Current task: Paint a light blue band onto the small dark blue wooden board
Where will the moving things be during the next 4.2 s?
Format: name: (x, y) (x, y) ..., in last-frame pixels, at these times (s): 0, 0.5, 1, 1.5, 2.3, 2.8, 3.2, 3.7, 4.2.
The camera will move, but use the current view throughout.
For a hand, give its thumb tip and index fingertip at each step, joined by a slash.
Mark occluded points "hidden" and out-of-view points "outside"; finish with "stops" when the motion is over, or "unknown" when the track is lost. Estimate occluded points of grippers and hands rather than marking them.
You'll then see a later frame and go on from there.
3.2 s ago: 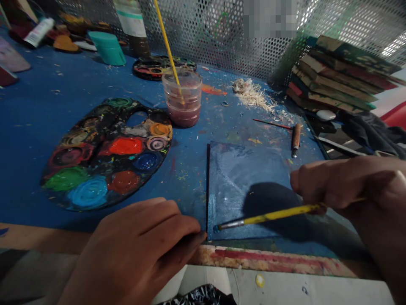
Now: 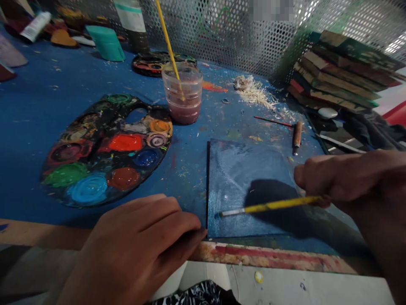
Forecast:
yellow paintbrush with blue paint on its tip: (291, 203) (293, 185) (339, 193) hidden (142, 302) hidden hidden hidden hidden
left hand: (193, 233)/(195, 229) (191, 263)/(201, 266) unknown
right hand: (397, 178)/(339, 203) outside/(361, 176) unknown

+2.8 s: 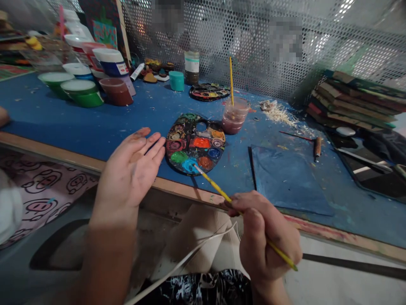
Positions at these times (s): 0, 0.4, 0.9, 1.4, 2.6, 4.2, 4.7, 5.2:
yellow paintbrush with blue paint on its tip: (236, 207) (244, 194) (235, 179) (241, 172) (317, 252) (381, 278) (328, 265) (301, 261)
left hand: (149, 140)/(149, 132) (161, 147)/(151, 129) (166, 140)/(164, 125) (161, 138)/(163, 124) (251, 203)/(259, 201) (251, 212)/(259, 199) stops
right hand: (244, 213)/(229, 216) (246, 187)/(234, 201) (232, 165)/(224, 182) (243, 155)/(231, 176) (358, 282)/(323, 265) (404, 297)/(378, 279) (358, 289)/(332, 272) (324, 284)/(301, 267)

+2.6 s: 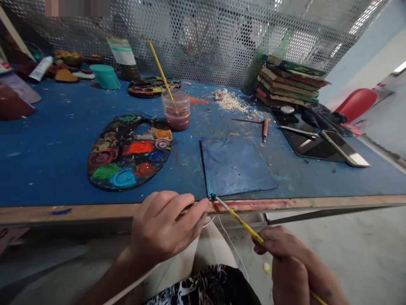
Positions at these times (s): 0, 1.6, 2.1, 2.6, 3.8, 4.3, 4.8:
yellow paintbrush with blue paint on its tip: (259, 238) (308, 241) (270, 247) (248, 251) (260, 243) (278, 231) (297, 230)
left hand: (201, 207)/(206, 203) (204, 214)/(208, 199) (201, 210)/(208, 199) stops
right hand: (289, 257)/(264, 250) (324, 252)/(306, 244) (292, 261)/(272, 253) (267, 268)/(249, 258) (274, 245)/(255, 240) (293, 236)/(272, 233) (306, 223)/(285, 220)

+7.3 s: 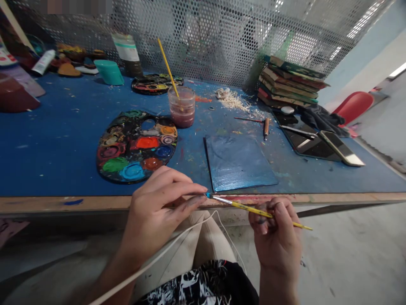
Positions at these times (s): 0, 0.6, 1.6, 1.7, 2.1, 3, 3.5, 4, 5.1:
yellow paintbrush with blue paint on its tip: (260, 212) (292, 207) (289, 210) (291, 210) (293, 210) (294, 215) (329, 209) (311, 202) (352, 206)
left hand: (200, 194)/(204, 193) (193, 178)/(195, 180) (212, 213)/(204, 203) (214, 219)/(206, 203) (220, 222)/(213, 198) (218, 217)/(212, 196) (212, 206)/(212, 196) (212, 205)/(213, 196) (212, 201)/(216, 194)
right hand: (276, 202)/(271, 213) (311, 206)/(301, 209) (270, 203)/(267, 204) (274, 201)/(271, 202) (281, 200)/(277, 201) (276, 208)/(271, 207) (326, 203)/(327, 204) (275, 193)/(267, 195) (340, 196)/(338, 197)

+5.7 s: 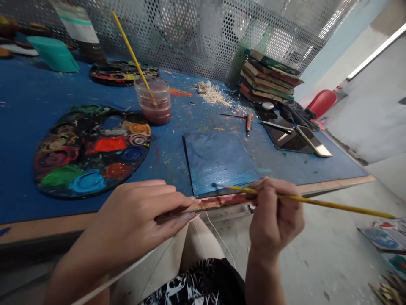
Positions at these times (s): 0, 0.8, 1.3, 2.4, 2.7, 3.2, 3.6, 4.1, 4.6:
yellow paintbrush with blue paint on its tip: (289, 197) (305, 209) (308, 200) (302, 167) (302, 169) (322, 171) (319, 146) (298, 131) (298, 133)
right hand: (267, 191)/(261, 193) (285, 193)/(278, 199) (286, 184)/(281, 186) (284, 159)/(279, 165) (283, 159)/(278, 166) (308, 159)/(304, 167) (301, 142)/(293, 152) (287, 132)/(282, 143) (284, 133)/(279, 143)

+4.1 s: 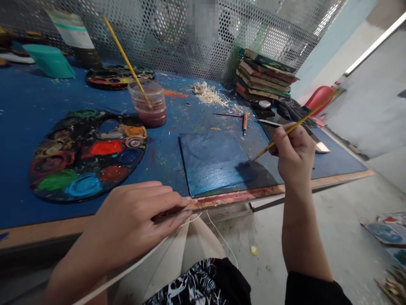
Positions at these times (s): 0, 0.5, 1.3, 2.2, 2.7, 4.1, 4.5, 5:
yellow paintbrush with blue paint on its tip: (292, 129) (292, 131) (291, 134) (228, 139) (227, 141) (256, 139) (266, 137) (279, 138)
right hand: (281, 130)/(277, 141) (278, 131)/(274, 141) (270, 136)/(267, 151) (204, 153)/(209, 169) (199, 152)/(205, 167) (233, 144)/(234, 159) (245, 142)/(243, 157) (259, 141)/(256, 154)

